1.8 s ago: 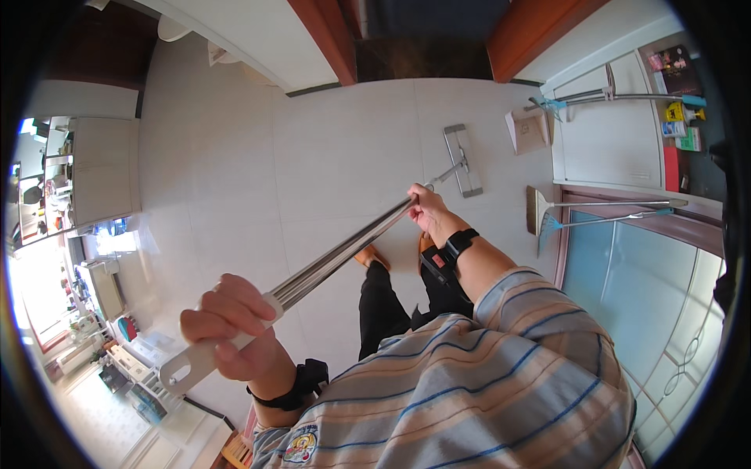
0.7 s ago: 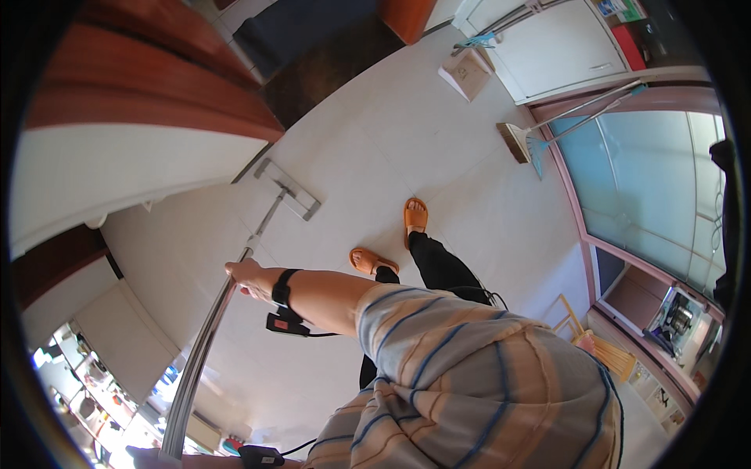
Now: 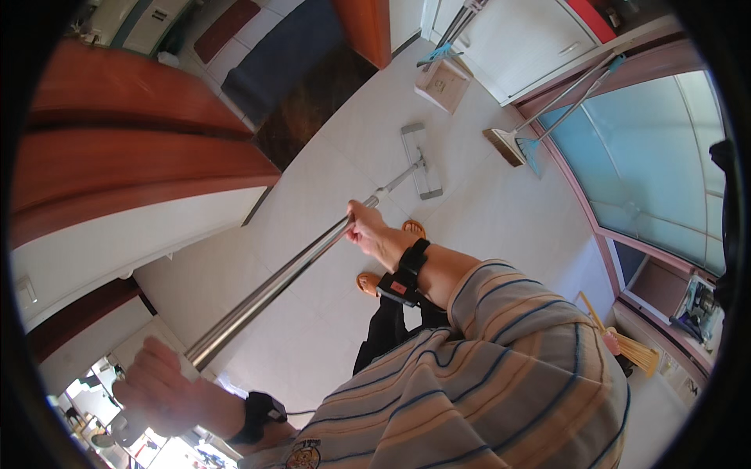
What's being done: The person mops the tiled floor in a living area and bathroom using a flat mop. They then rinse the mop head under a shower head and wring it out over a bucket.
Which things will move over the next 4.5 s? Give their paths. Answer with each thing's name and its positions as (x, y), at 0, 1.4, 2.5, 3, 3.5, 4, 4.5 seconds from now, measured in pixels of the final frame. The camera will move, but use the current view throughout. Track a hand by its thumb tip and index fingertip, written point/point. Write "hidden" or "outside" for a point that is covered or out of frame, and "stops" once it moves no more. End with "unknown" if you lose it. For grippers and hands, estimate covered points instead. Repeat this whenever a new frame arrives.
flat mop with steel handle: (338, 231) (399, 293) (383, 313) (467, 300) (540, 317) (494, 225) (400, 167)
left hand: (139, 396)/(152, 398) outside/(249, 463) outside unknown
right hand: (346, 207)/(353, 217) (391, 238)/(395, 249) (362, 275)/(366, 284) (424, 255)/(424, 262) (517, 287)/(511, 291) (482, 219)/(478, 220) (385, 153)/(385, 171)

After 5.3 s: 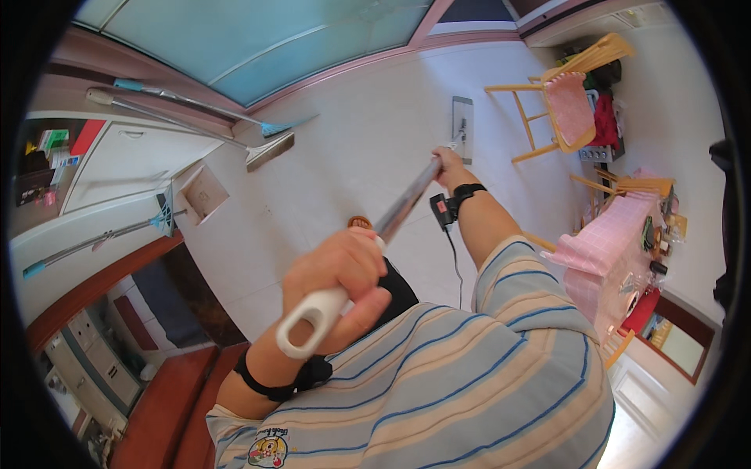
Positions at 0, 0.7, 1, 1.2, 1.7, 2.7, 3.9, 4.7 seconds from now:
flat mop with steel handle: (424, 182) (235, 316) (235, 312) (249, 261) (267, 231) (183, 387) (170, 384) (222, 234)
beige dustpan with teal-handled broom: (171, 212) (171, 212) (171, 212) (171, 212) (171, 212) (171, 212) (171, 212) (148, 221)
left hand: (378, 292)/(361, 299) outside outside (158, 448)/(170, 454) (176, 390)/(185, 397) outside outside (89, 273)/(82, 263)
right hand: (431, 147)/(433, 150) (244, 287)/(264, 284) (250, 278)/(259, 284) (269, 223)/(276, 230) (294, 197)/(299, 198) (212, 333)/(218, 338) (196, 328)/(201, 333) (208, 240)/(206, 247)

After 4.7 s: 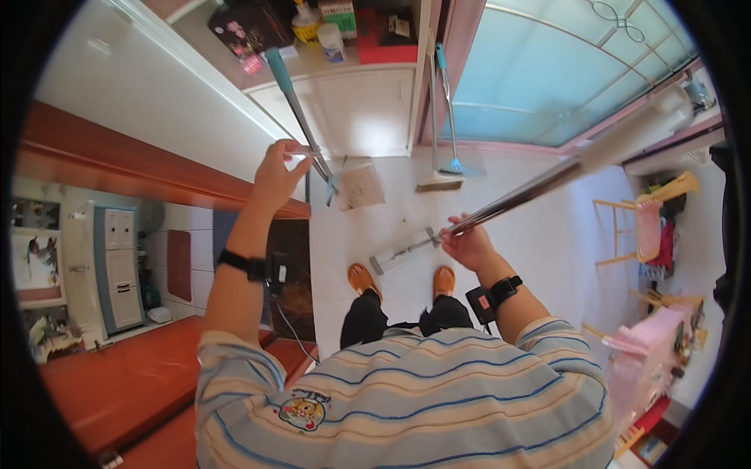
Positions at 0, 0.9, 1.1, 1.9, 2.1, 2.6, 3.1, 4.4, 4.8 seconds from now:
flat mop with steel handle: (481, 217) (486, 250) (473, 248) (417, 247) (374, 231) (306, 255) (282, 204) (286, 216) (276, 208)
beige dustpan with teal-handled broom: (326, 174) (324, 228) (315, 261) (319, 299) stops
left hand: (311, 160)/(297, 144) (311, 225)/(293, 226) (298, 262)/(280, 264) (294, 329)/(281, 313) (298, 344)/(281, 321) (200, 388)/(183, 375) (147, 284)/(155, 287) (127, 392)/(147, 384) (139, 271)/(147, 299)
right hand: (461, 217)/(448, 222) (467, 241)/(463, 245) (451, 241)/(449, 247) (389, 254)/(387, 262) (362, 242)/(361, 251) (314, 230)/(320, 233) (281, 216)/(283, 216) (288, 230)/(290, 225) (277, 225)/(278, 222)

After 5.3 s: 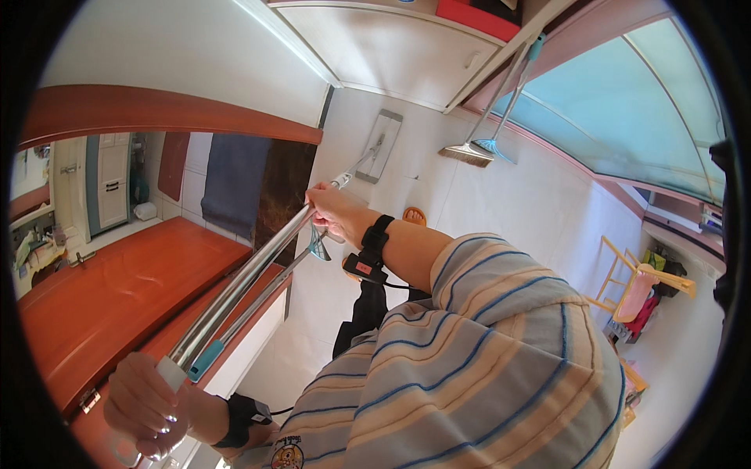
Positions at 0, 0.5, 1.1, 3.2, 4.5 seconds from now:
flat mop with steel handle: (299, 220) (296, 172) (381, 189) (350, 239) (313, 308)
left hand: (145, 447)/(149, 430) (134, 416)/(137, 383) outside unknown
right hand: (306, 196)/(309, 196) (295, 159)/(296, 158) (364, 163)/(366, 162) (372, 219)/(373, 213) (334, 245)/(336, 235)

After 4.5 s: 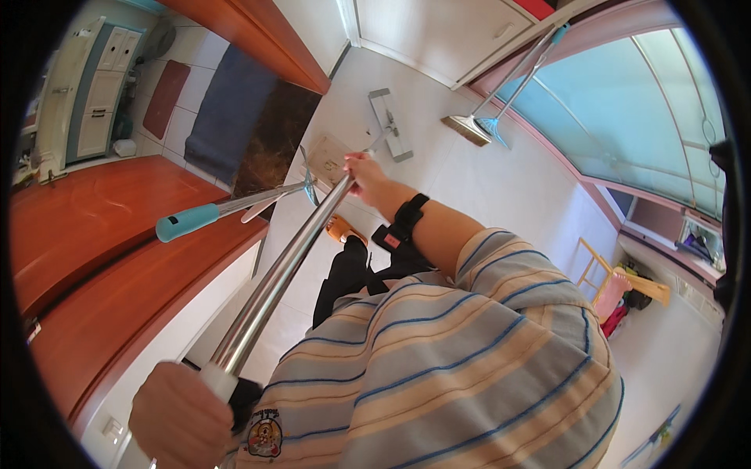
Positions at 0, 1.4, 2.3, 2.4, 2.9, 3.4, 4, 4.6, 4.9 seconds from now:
flat mop with steel handle: (337, 195) (363, 168) (342, 157) (335, 152) (297, 148) (311, 132) (295, 141) (285, 152) (304, 128)
left hand: (227, 466)/(205, 450) (318, 448)/(297, 443) (114, 351)/(109, 324) (110, 363)/(103, 342) (114, 418)/(104, 383) (172, 376)/(167, 364) (164, 419)/(132, 381) (134, 466)/(111, 429) (173, 418)/(150, 393)
right hand: (344, 166)/(347, 158) (362, 148)/(367, 134) (365, 151)/(372, 144) (355, 146)/(361, 139) (314, 143)/(315, 137) (336, 119)/(337, 112) (309, 133)/(307, 134) (294, 144)/(295, 143) (315, 118)/(315, 118)

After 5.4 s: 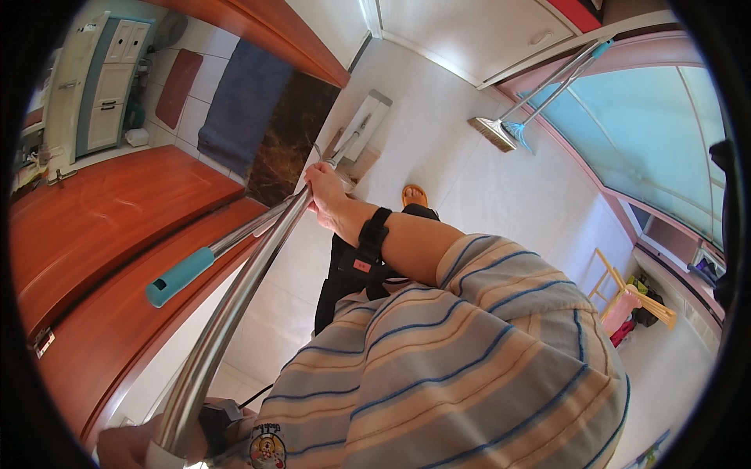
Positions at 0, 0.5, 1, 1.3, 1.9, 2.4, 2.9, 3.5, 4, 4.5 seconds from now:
flat mop with steel handle: (298, 205) (398, 97) (526, 179) (542, 215) (536, 216) (542, 165) (368, 253) (158, 284) (68, 193) (67, 65)
beige dustpan with teal-handled broom: (277, 210) (277, 210) (307, 182) (341, 134) (405, 67) (421, 79) (421, 79) (421, 79) (421, 79) hidden
right hand: (306, 171)/(308, 170) (402, 107)/(401, 113) (504, 154)/(503, 158) (530, 188)/(529, 189) (522, 194)/(519, 196) (490, 163)/(490, 166) (416, 189)/(414, 192) (211, 204)/(208, 200) (129, 157)/(130, 150) (126, 51)/(131, 46)

